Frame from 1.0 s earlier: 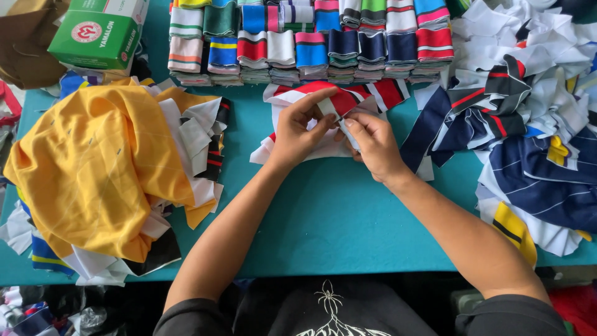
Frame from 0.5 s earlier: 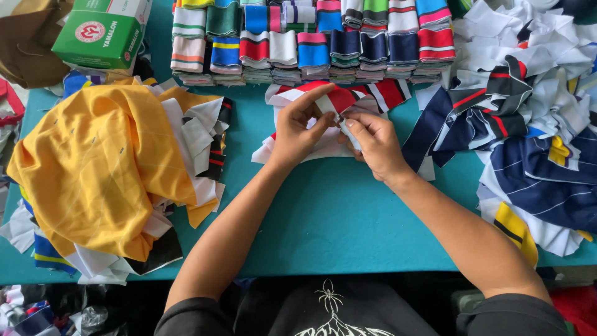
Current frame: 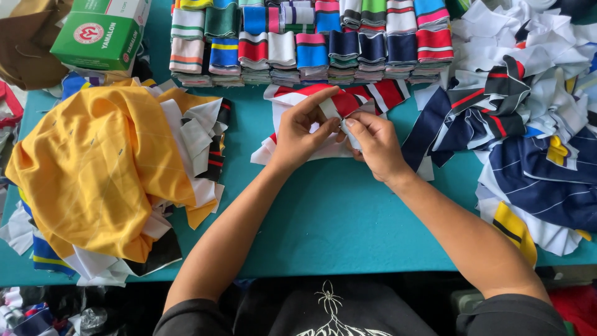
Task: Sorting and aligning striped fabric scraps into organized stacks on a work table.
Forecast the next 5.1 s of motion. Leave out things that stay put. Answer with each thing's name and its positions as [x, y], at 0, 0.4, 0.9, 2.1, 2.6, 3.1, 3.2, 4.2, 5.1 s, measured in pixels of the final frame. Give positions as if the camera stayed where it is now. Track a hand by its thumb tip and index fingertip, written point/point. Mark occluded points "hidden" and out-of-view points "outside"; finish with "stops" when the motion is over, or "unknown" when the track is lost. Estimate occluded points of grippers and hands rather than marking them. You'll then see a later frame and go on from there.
small pale stapler: [351, 134] [351, 133] [352, 134] [353, 134] [353, 134] [354, 134] [355, 135] [358, 136] [380, 147]
left hand: [340, 122]/[338, 88] [340, 120]/[335, 85] [343, 127]/[339, 85] [343, 132]/[342, 85] [347, 136]/[345, 85] [349, 143]/[348, 88] [350, 142]/[349, 86] [347, 151]/[335, 77] [320, 107]/[327, 77]
right hand: [346, 118]/[337, 126] [348, 117]/[339, 126] [349, 118]/[342, 133] [348, 117]/[351, 139] [349, 119]/[350, 137] [348, 117]/[352, 139] [349, 117]/[354, 138] [350, 117]/[355, 138] [365, 137]/[356, 141]

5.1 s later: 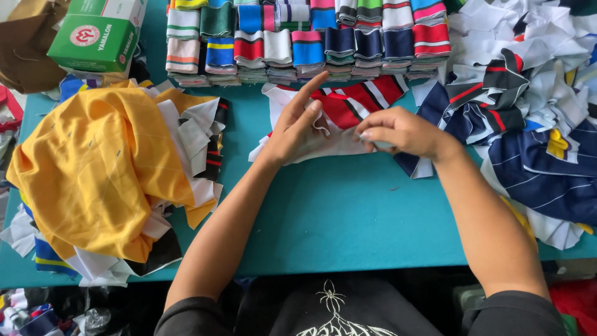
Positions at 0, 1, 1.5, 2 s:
red, white and black striped fabric strip: [353, 104] [350, 96] [348, 96] [353, 89]
small pale stapler: [379, 143] [386, 97] [372, 102] [347, 110]
left hand: [317, 104]/[324, 73] [316, 100]/[321, 73] [311, 93]/[315, 71] [320, 98]/[325, 69]
right hand: [364, 133]/[354, 138] [379, 93]/[374, 85] [367, 105]/[360, 95] [350, 97]/[335, 111]

